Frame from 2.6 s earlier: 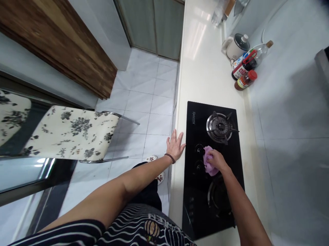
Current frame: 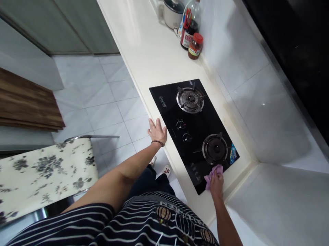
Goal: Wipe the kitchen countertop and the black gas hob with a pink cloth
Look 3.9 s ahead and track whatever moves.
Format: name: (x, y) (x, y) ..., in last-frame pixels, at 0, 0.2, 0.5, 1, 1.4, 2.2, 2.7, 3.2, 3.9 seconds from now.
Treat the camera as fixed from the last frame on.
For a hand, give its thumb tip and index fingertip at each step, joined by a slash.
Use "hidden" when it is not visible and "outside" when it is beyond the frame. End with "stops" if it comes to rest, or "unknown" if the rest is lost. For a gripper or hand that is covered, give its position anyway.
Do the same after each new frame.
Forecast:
pink cloth: (214, 176) (206, 172) (199, 154) (197, 158) (204, 180) (218, 177) (189, 158) (203, 191) (184, 157)
right hand: (213, 176)/(212, 175) (201, 175)/(200, 170) (190, 157)/(192, 150) (190, 163)/(191, 155) (193, 182)/(197, 173) (210, 178)/(213, 172) (180, 165)/(182, 156) (194, 198)/(197, 186) (175, 160)/(178, 152)

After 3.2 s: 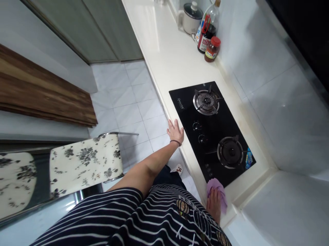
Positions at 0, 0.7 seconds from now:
pink cloth: (216, 192) (199, 157)
right hand: (208, 197)/(210, 186) (190, 159)/(193, 151)

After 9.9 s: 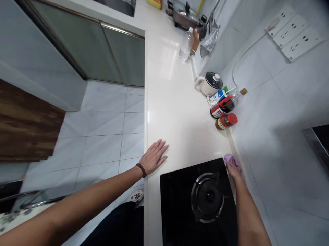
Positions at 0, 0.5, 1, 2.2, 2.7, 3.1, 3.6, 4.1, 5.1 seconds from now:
pink cloth: hidden hidden (247, 193) hidden (223, 140) (217, 144) (207, 151) (219, 139) (210, 143)
left hand: (165, 157)/(168, 146) (166, 156)/(167, 146) (165, 156)/(168, 147) (165, 156)/(168, 148) (161, 162)/(168, 151) (155, 141)/(162, 131) (159, 121)/(163, 113) (159, 121)/(162, 115) (170, 128)/(178, 119)

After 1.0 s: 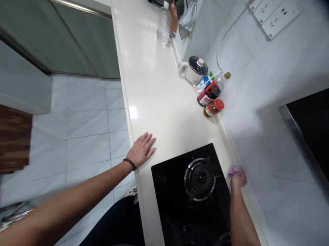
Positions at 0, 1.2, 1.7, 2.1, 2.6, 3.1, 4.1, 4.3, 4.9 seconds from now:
pink cloth: (235, 172) hidden (212, 127) (206, 132) (197, 139) (208, 127) (199, 131) (187, 138) (192, 140)
sauce jar with red lid: (214, 109) (214, 109) (214, 109) (214, 109) (214, 109) (214, 109) (214, 109) (214, 109) (201, 112)
left hand: (154, 148)/(156, 139) (154, 149)/(156, 140) (150, 155)/(156, 143) (141, 134)/(147, 124) (142, 114)/(146, 105) (143, 114)/(146, 107) (156, 120)/(163, 110) (185, 120)/(193, 108) (201, 115)/(211, 108)

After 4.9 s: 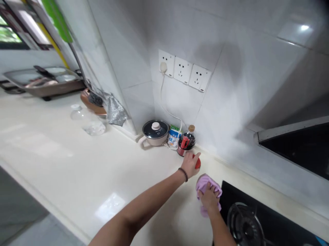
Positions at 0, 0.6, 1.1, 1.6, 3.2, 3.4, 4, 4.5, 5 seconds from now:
pink cloth: (208, 191) (202, 164) (194, 213) (196, 231) hidden outside (186, 234) outside outside
sauce jar with red lid: (196, 164) (167, 189) (174, 181) (202, 152) stops
left hand: (199, 169)/(200, 153) (167, 194)/(172, 173) (175, 186)/(179, 167) (205, 156)/(206, 142) (117, 215)/(112, 202) (118, 215)/(114, 203) (118, 217)/(112, 205) (117, 219)/(110, 206) outside/(96, 233)
right hand: (200, 190)/(210, 183) (192, 158)/(193, 153) (180, 228)/(176, 214) (179, 245)/(178, 233) unknown

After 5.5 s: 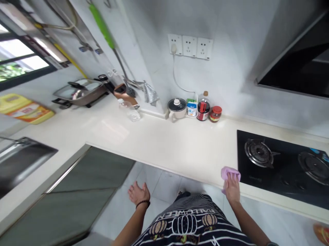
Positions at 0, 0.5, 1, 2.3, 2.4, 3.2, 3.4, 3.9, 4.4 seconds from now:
pink cloth: (230, 175) (176, 162) (231, 166) (209, 128) (201, 132) (191, 143) (187, 144) (172, 124) (166, 131)
left hand: (142, 183)/(136, 182) (131, 184)/(125, 181) (151, 169)/(146, 162) (153, 171)/(146, 160) (153, 171)/(146, 159) (154, 171)/(147, 159) (154, 171)/(148, 160) (133, 167)/(135, 162) (125, 167)/(129, 162)
right hand: (227, 179)/(228, 172) (179, 170)/(176, 162) (225, 163)/(232, 160) (199, 128)/(202, 125) (193, 132)/(194, 128) (183, 153)/(182, 146) (176, 153)/(177, 146) (160, 129)/(163, 124) (155, 135)/(162, 129)

